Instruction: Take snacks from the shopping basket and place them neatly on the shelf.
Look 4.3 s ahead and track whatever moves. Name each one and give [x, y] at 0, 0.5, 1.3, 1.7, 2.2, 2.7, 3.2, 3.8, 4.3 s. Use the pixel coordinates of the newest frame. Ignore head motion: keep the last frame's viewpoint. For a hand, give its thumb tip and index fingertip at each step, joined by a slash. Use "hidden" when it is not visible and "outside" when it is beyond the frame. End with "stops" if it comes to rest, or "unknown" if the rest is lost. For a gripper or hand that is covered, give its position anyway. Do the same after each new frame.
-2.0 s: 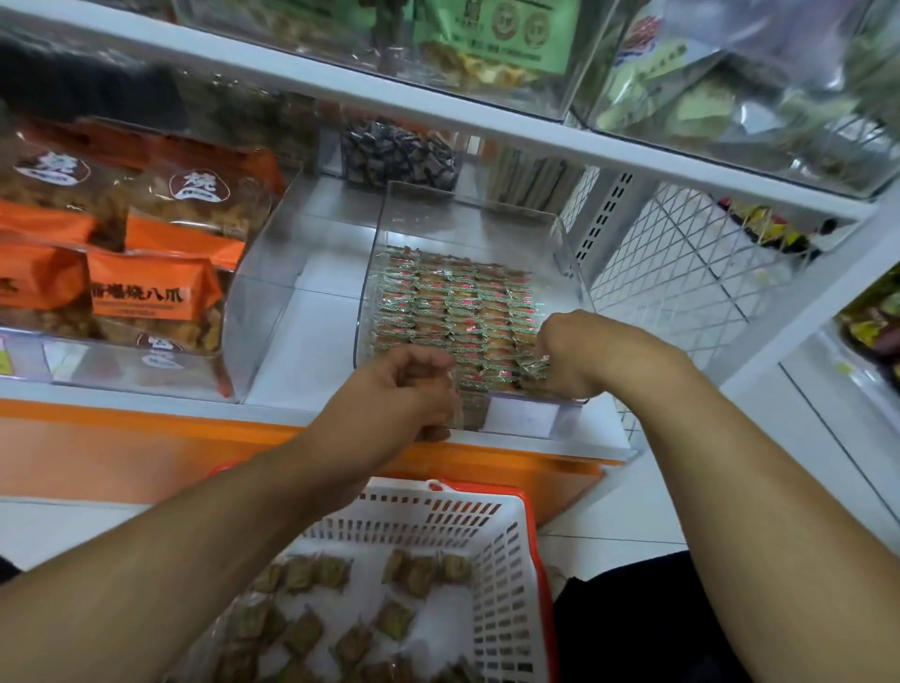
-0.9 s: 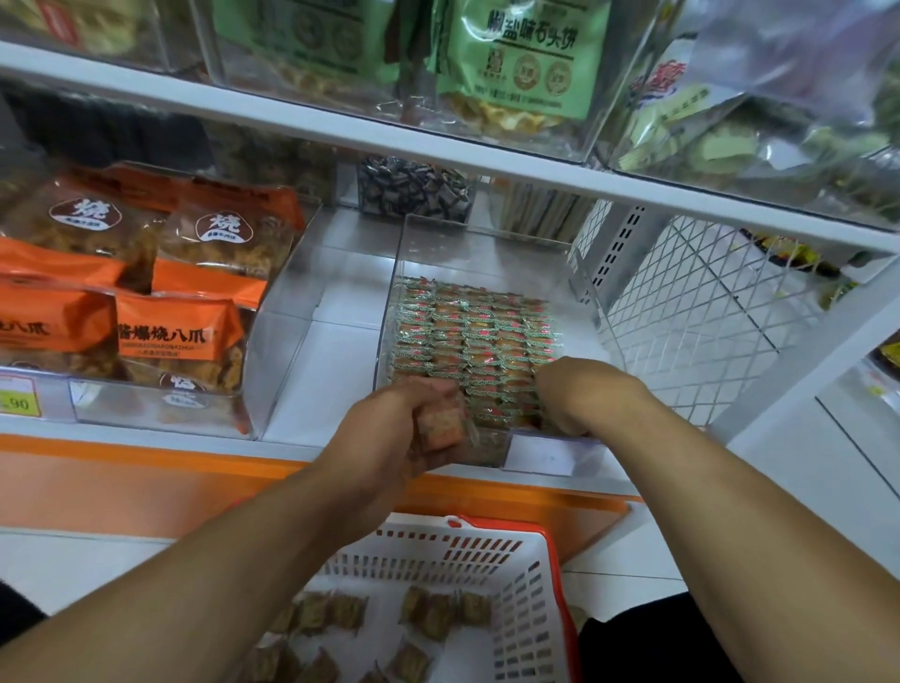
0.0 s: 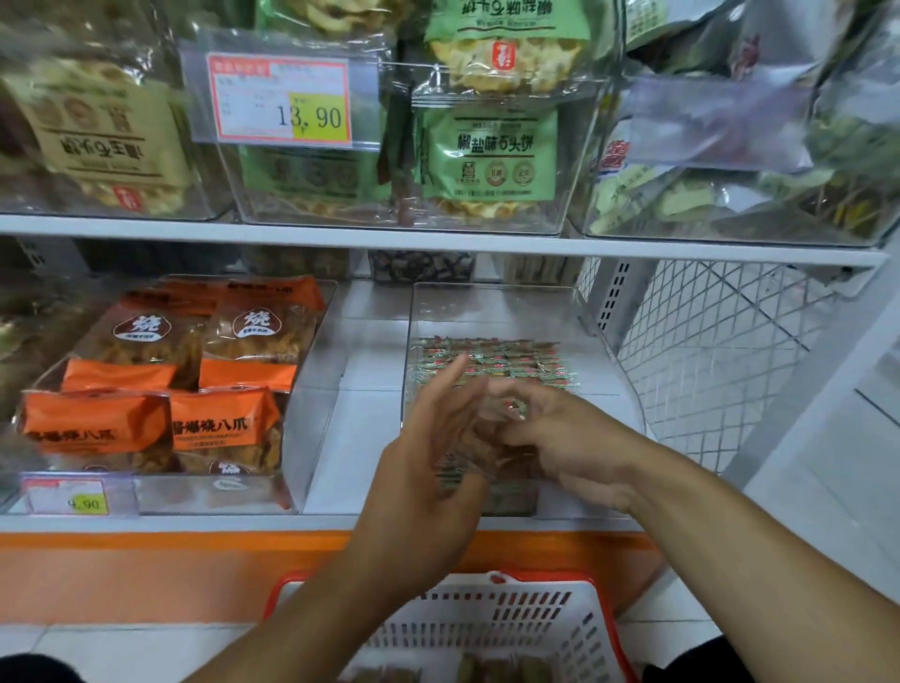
small wrapped snack: [492, 430] [473, 392] [435, 332] stops
handful of wrapped snacks: hidden hidden hidden hidden outside outside outside outside [421, 588]
left hand: [467, 467]/[464, 361] [445, 428]/[458, 429] [510, 526]/[490, 458] [514, 523]/[492, 452] outside/[451, 669] outside outside outside [410, 558]/[447, 573]
right hand: [476, 430]/[460, 397] [483, 404]/[473, 373] [440, 325]/[448, 310] [459, 330]/[440, 325] [397, 487]/[388, 507] outside outside outside [425, 588]/[409, 504]

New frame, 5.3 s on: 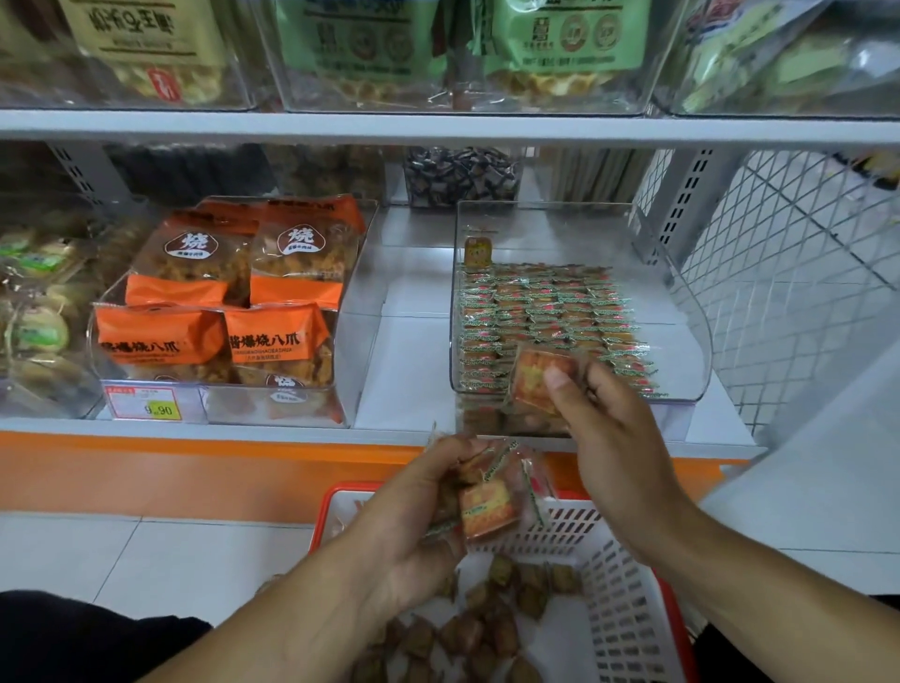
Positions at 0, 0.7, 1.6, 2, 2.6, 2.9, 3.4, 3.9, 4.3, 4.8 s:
handful of wrapped snacks: [481, 500] [448, 447] [428, 431] [442, 429] [458, 418] [468, 383] [456, 301] [431, 281] [427, 281] [426, 329]
small stack of wrapped snacks: [541, 380] [519, 502] [486, 424] [518, 418] [548, 414] [551, 388] [497, 269] [477, 243] stops
left hand: [500, 457]/[519, 448] [469, 416]/[441, 396] [457, 427]/[444, 393] [478, 411]/[455, 386] [509, 427]/[469, 376] [498, 387]/[461, 332] [494, 306]/[471, 260] [476, 289]/[452, 258] [464, 282]/[436, 257] [431, 282]/[463, 309]
right hand: [550, 369]/[526, 378] [511, 502]/[487, 453] [513, 431]/[499, 429] [513, 422]/[518, 372] [543, 415]/[513, 406] [536, 395]/[504, 373] [482, 293]/[503, 263] [485, 263]/[501, 224] [494, 237]/[498, 224] [495, 343]/[510, 284]

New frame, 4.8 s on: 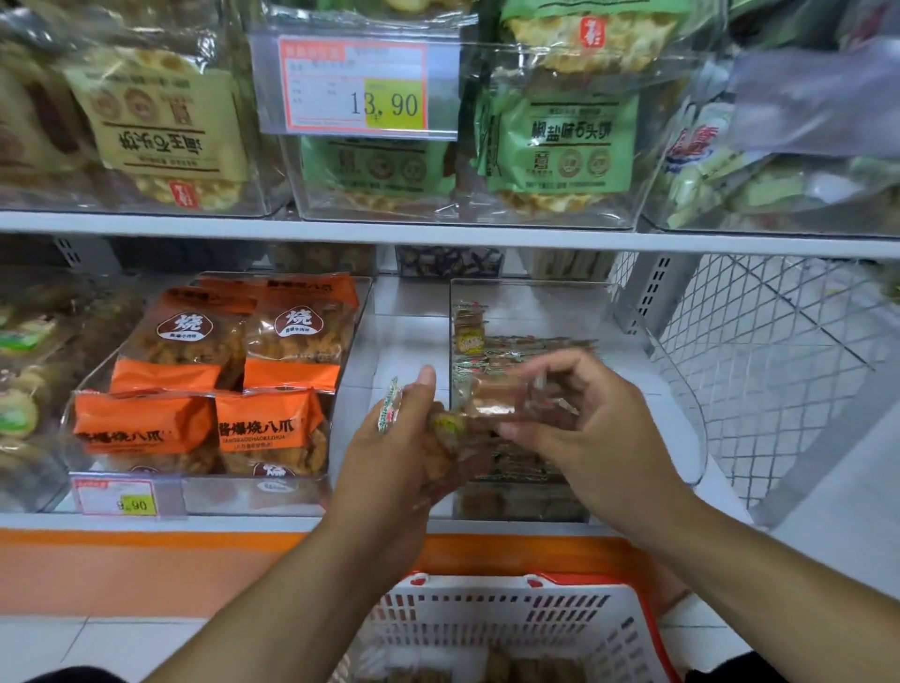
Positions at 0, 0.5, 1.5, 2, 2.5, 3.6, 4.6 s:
handful of wrapped snacks: [436, 430] [424, 418] [432, 407] [449, 405] [444, 423] [475, 449] [494, 414]
small stack of wrapped snacks: [509, 400] [490, 418] [518, 385] [478, 355] stops
left hand: [436, 374]/[464, 395] [480, 435]/[447, 386] [473, 426]/[462, 378] [497, 434]/[491, 392] [440, 356]/[471, 373] [443, 384]/[481, 447] [484, 410]/[497, 405]
right hand: [500, 434]/[515, 378] [502, 423]/[502, 395] [510, 420]/[501, 373] [484, 356]/[489, 321] [475, 329]/[481, 306] [523, 451]/[477, 405] [524, 438]/[501, 425]

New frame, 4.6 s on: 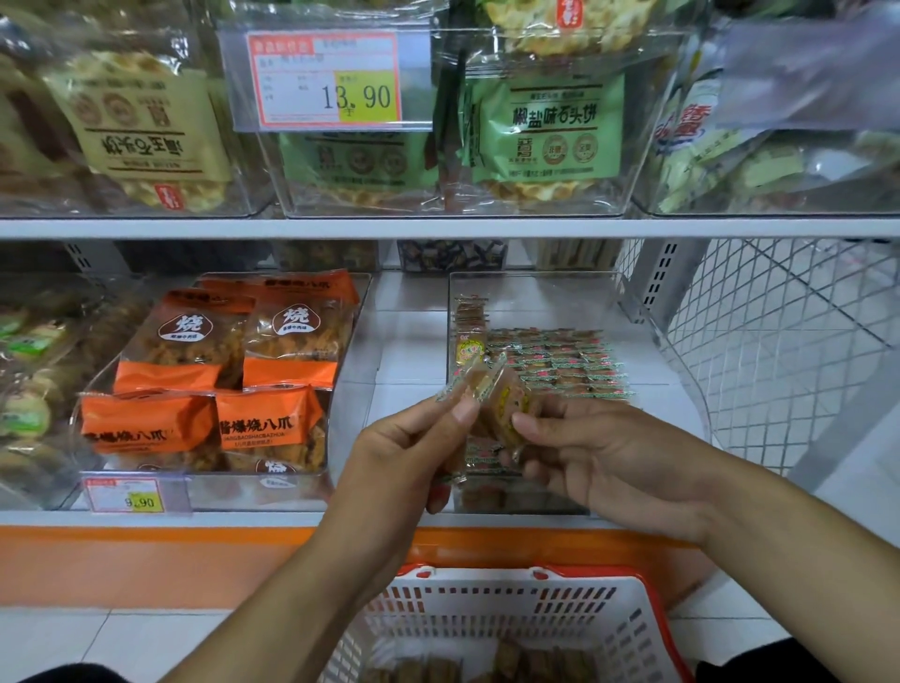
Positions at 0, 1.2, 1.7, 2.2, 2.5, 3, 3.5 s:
handful of wrapped snacks: [485, 408] [452, 454] [477, 497] [480, 551] [480, 541] [515, 368] [480, 374]
left hand: [472, 404]/[490, 399] [418, 392]/[481, 374] [444, 395]/[515, 455] [503, 441]/[542, 496] [498, 425]/[533, 469] [497, 416]/[473, 369] [523, 449]/[494, 365]
right hand: [515, 432]/[493, 419] [485, 464]/[451, 435] [510, 520]/[473, 474] [500, 565]/[457, 509] [491, 570]/[459, 491] [498, 393]/[513, 344] [485, 395]/[492, 331]

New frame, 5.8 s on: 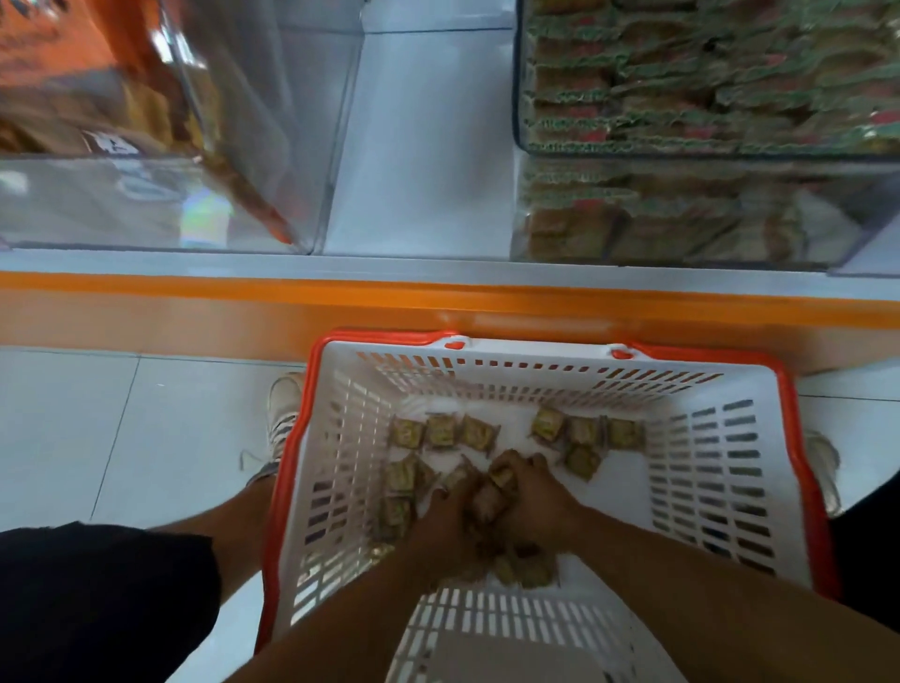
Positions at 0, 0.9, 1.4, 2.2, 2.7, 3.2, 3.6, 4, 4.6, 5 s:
handful of wrapped snacks: [488, 504] [512, 470] hidden hidden hidden hidden hidden hidden hidden outside
left hand: [506, 498]/[489, 481] [531, 495]/[547, 456] unknown
right hand: [486, 527]/[495, 475] [472, 542]/[521, 432] unknown

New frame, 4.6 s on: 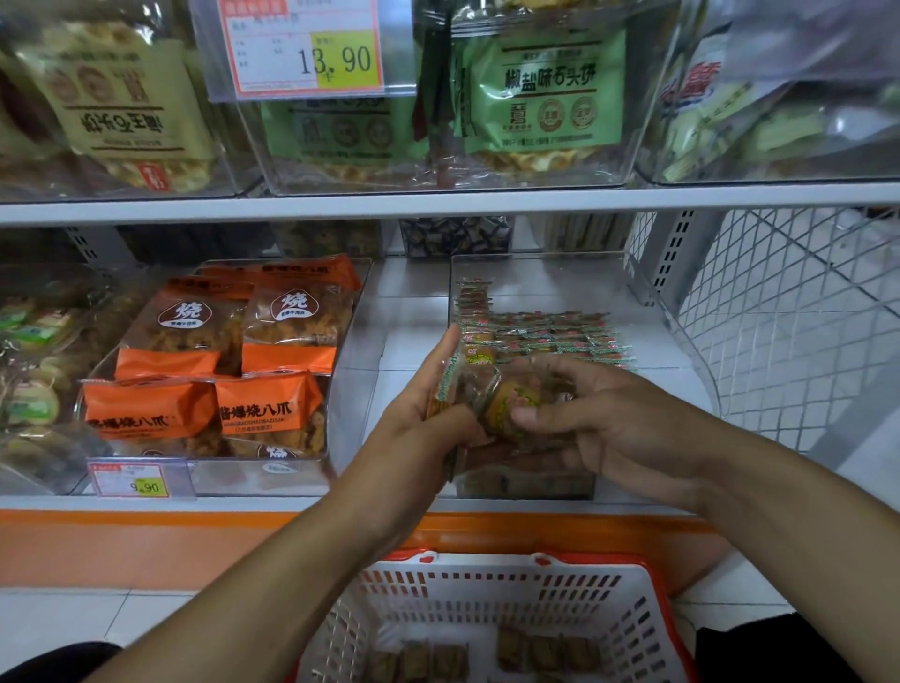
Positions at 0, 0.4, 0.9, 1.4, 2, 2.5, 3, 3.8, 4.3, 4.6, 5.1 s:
handful of wrapped snacks: [461, 394] [495, 384] [492, 386] [470, 387] [461, 396] [487, 395] [452, 406] [512, 353] [510, 358] [545, 331] [520, 330]
small stack of wrapped snacks: [520, 406] [529, 319] [511, 312] [507, 304] stops
left hand: [482, 436]/[479, 325] [529, 423]/[537, 370] [531, 424]/[534, 377] [512, 413]/[521, 375] [460, 360]/[517, 375] [451, 362]/[495, 369] [461, 370]/[480, 341] [469, 353]/[504, 356] [474, 380]/[505, 361] [548, 417]/[572, 373] [568, 429]/[537, 381]
right hand: [519, 426]/[492, 380] [513, 332]/[530, 297] [519, 314]/[528, 273] [513, 319]/[495, 275] [474, 439]/[475, 396] [485, 415]/[511, 377] [459, 414]/[461, 402] [526, 358]/[523, 333] [504, 370]/[497, 365] [526, 341]/[549, 321] [524, 324]/[528, 276]

